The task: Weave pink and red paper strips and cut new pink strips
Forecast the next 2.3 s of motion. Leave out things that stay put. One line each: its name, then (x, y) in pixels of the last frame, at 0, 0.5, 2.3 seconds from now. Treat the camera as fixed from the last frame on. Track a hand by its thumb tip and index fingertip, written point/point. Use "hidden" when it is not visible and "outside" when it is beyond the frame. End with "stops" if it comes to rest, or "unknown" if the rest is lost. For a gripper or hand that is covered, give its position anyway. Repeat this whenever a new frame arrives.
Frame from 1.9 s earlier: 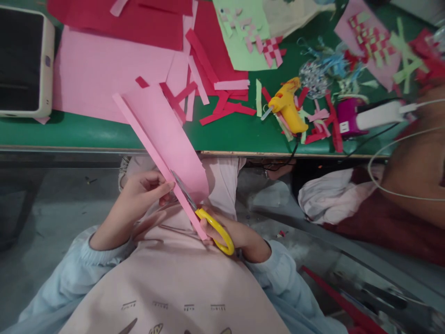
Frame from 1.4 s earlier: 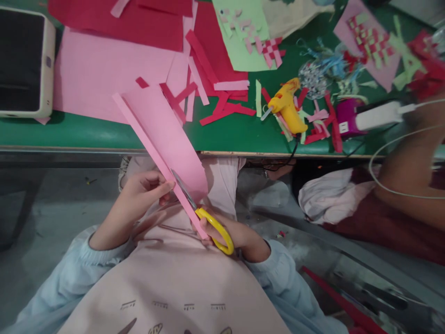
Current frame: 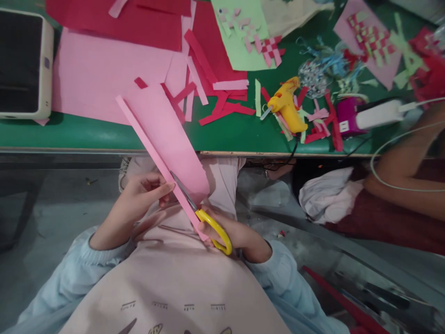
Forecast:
left hand: (176, 185)/(168, 198) (170, 176)/(162, 191) (175, 181)/(163, 196)

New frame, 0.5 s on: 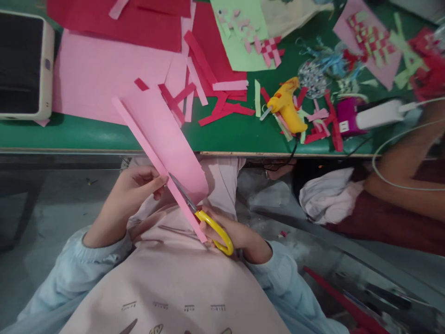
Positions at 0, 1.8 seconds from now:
right hand: (192, 218)/(196, 225) (196, 218)/(199, 235)

